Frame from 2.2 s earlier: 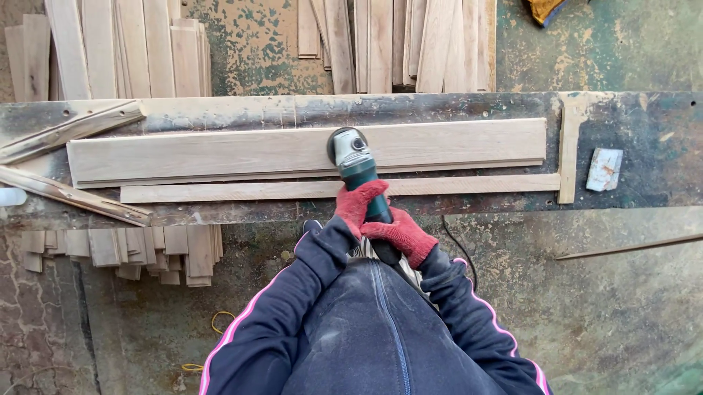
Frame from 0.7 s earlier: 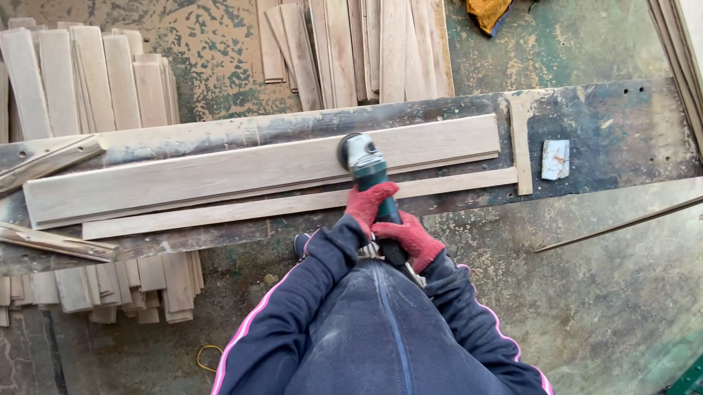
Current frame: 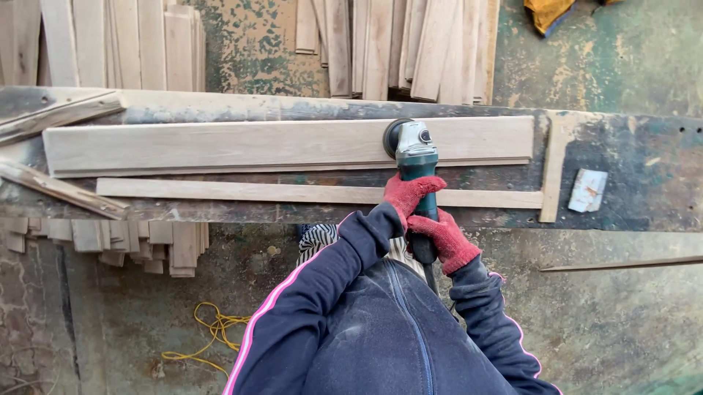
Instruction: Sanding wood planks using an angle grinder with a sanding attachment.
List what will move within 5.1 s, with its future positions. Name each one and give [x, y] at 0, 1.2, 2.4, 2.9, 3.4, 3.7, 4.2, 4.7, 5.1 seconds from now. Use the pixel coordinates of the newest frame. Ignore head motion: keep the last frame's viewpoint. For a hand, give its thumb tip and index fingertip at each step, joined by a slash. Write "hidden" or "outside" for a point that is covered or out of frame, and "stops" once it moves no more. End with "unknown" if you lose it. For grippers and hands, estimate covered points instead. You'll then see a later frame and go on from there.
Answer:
teal angle grinder with sanding disc: [416, 170] [273, 173] [294, 169] [242, 172] [247, 169] [185, 165] [269, 142] [295, 142] [200, 151]
left hand: [442, 183]/[422, 174] [300, 180]/[295, 179] [312, 186]/[310, 177] [269, 175]/[269, 175] [275, 175]/[274, 172] [216, 162]/[219, 166] [293, 151]/[295, 150] [327, 150]/[325, 144] [219, 158]/[228, 158]
right hand: [401, 224]/[409, 219] [272, 222]/[285, 214] [269, 224]/[282, 219] [228, 222]/[245, 212] [232, 217]/[249, 209] [178, 210]/[199, 200] [260, 189]/[272, 190] [254, 190]/[264, 190] [195, 198]/[211, 196]

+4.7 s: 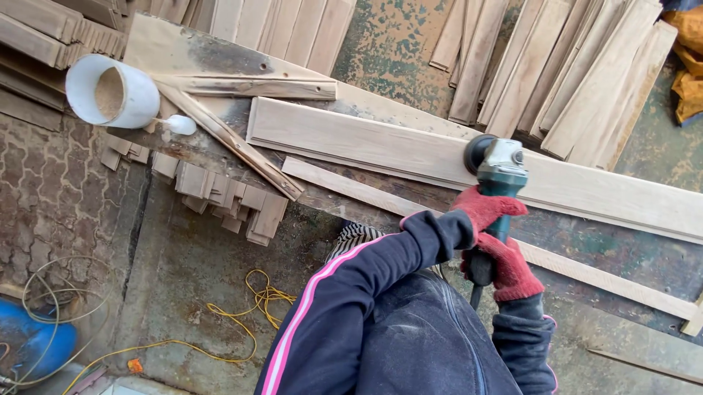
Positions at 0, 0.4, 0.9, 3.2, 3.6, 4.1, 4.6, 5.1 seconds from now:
teal angle grinder with sanding disc: [498, 191] [393, 167] [409, 175] outside outside [640, 381] outside [633, 381]
wide pale grooved wood plank: [472, 166] [472, 166] [472, 166] [647, 127] [389, 180] [447, 185] [425, 179] [430, 180]
left hand: [514, 203]/[496, 190] [414, 181]/[407, 178] [430, 189]/[424, 184] outside [379, 182]/[381, 177] [428, 190]/[426, 201] [460, 206]/[456, 165] [461, 206]/[457, 165]
right hand: [467, 238]/[471, 238] [381, 217]/[391, 217] [398, 224]/[408, 226] outside outside/[618, 388] [596, 373]/[595, 335] outside/[601, 379] [600, 386]/[600, 354]

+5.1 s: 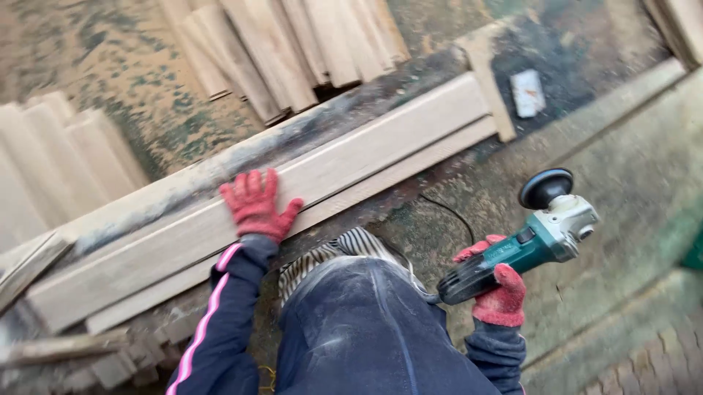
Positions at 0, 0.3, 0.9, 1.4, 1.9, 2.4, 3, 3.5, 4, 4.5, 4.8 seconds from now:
teal angle grinder with sanding disc: [525, 248] [489, 223] [249, 279] [241, 261] [256, 243] [248, 242] [227, 244] [192, 257] [162, 267] [125, 279] [148, 267]
wide pale grooved wood plank: [266, 201] [310, 177] [255, 217] stops
left hand: [303, 203]/[273, 172] [313, 190]/[276, 162] [259, 311]/[264, 284] [261, 279]/[266, 256] [273, 258]/[278, 239] [261, 256]/[269, 237] [244, 253]/[255, 234] [204, 263]/[221, 246] [184, 265]/[198, 253] [142, 272]/[170, 258] [176, 259]/[190, 247]
right hand: [501, 276]/[493, 242] [486, 273]/[464, 243] [261, 320]/[260, 289] [239, 330]/[258, 306] [260, 305]/[278, 288] [251, 302]/[268, 285] [229, 306]/[247, 288] [196, 319]/[215, 297] [160, 332]/[179, 311] [125, 343]/[145, 319] [142, 334]/[162, 312]

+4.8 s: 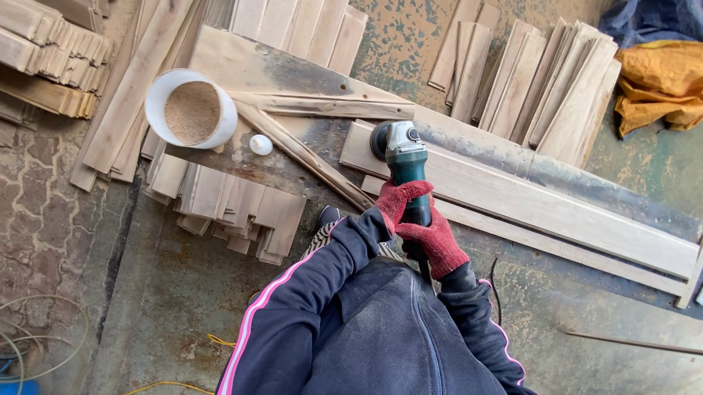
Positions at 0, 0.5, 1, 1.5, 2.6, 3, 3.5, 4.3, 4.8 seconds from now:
teal angle grinder with sanding disc: [408, 170] [489, 199] [522, 214] [435, 181] [388, 176] [464, 193] [525, 215] [517, 205] [486, 203]
left hand: [431, 183]/[418, 177] [502, 217]/[490, 207] [531, 233]/[516, 222] [456, 196]/[442, 189] [407, 179]/[396, 176] [481, 203]/[470, 195] [543, 227]/[525, 215] [533, 212]/[517, 205] [506, 213]/[489, 204]
right hand: [393, 229]/[409, 221] [464, 246]/[477, 242] [490, 258]/[501, 255] [418, 241]/[435, 226] [384, 241]/[397, 220] [448, 247]/[460, 239] [496, 260]/[504, 258] [498, 259]/[505, 255] [466, 260]/[474, 253]

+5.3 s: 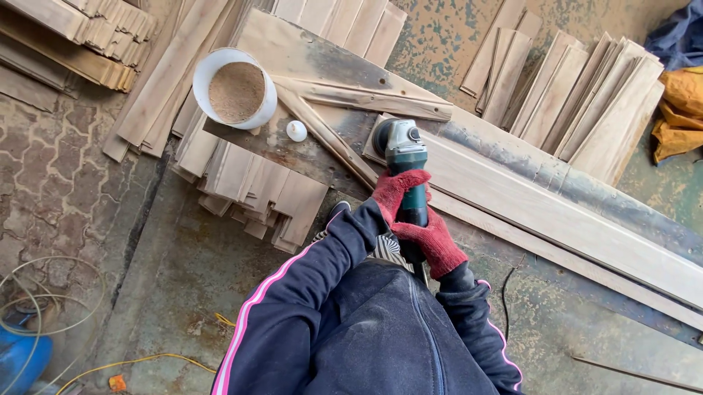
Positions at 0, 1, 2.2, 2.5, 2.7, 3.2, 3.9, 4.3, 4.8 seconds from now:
teal angle grinder with sanding disc: [406, 169] [504, 224] [413, 167] [475, 191] [516, 210] [507, 201] [395, 166] [413, 167] [514, 214]
left hand: [432, 176]/[419, 170] [520, 239]/[506, 227] [436, 173]/[425, 169] [493, 205]/[480, 195] [532, 225]/[516, 214] [523, 215]/[506, 205] [424, 167]/[416, 178] [436, 173]/[433, 168] [531, 227]/[515, 214]
right hand: [391, 229]/[404, 221] [471, 260]/[475, 262] [396, 216]/[411, 214] [447, 234]/[458, 234] [485, 242]/[490, 246] [474, 239]/[483, 242] [383, 215]/[399, 215] [396, 216]/[411, 218] [481, 248]/[488, 251]

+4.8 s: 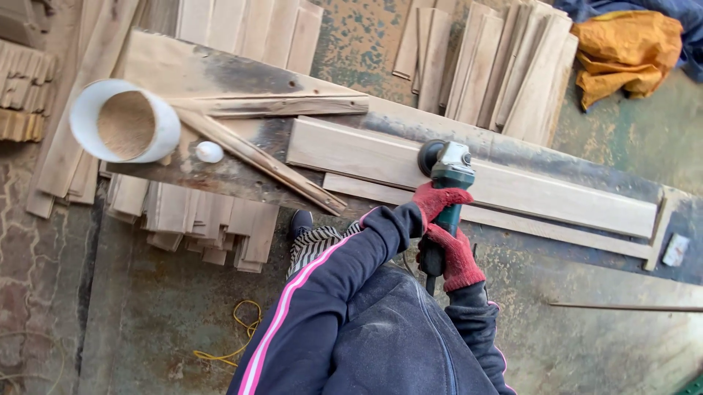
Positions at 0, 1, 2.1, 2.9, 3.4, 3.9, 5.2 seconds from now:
teal angle grinder with sanding disc: [448, 188] [358, 167] [395, 192] [354, 185] [442, 205] [359, 186] [332, 182]
left hand: [467, 197]/[453, 186] [384, 171]/[372, 166] [417, 200]/[404, 192] [380, 188]/[370, 182] [463, 219]/[447, 207] [382, 188]/[375, 194] [352, 183]/[348, 199]
right hand: [421, 228]/[429, 230] [352, 218]/[366, 210] [375, 247]/[387, 240] [345, 244]/[361, 233] [411, 250]/[419, 250] [351, 242]/[363, 233] [321, 235]/[336, 228]

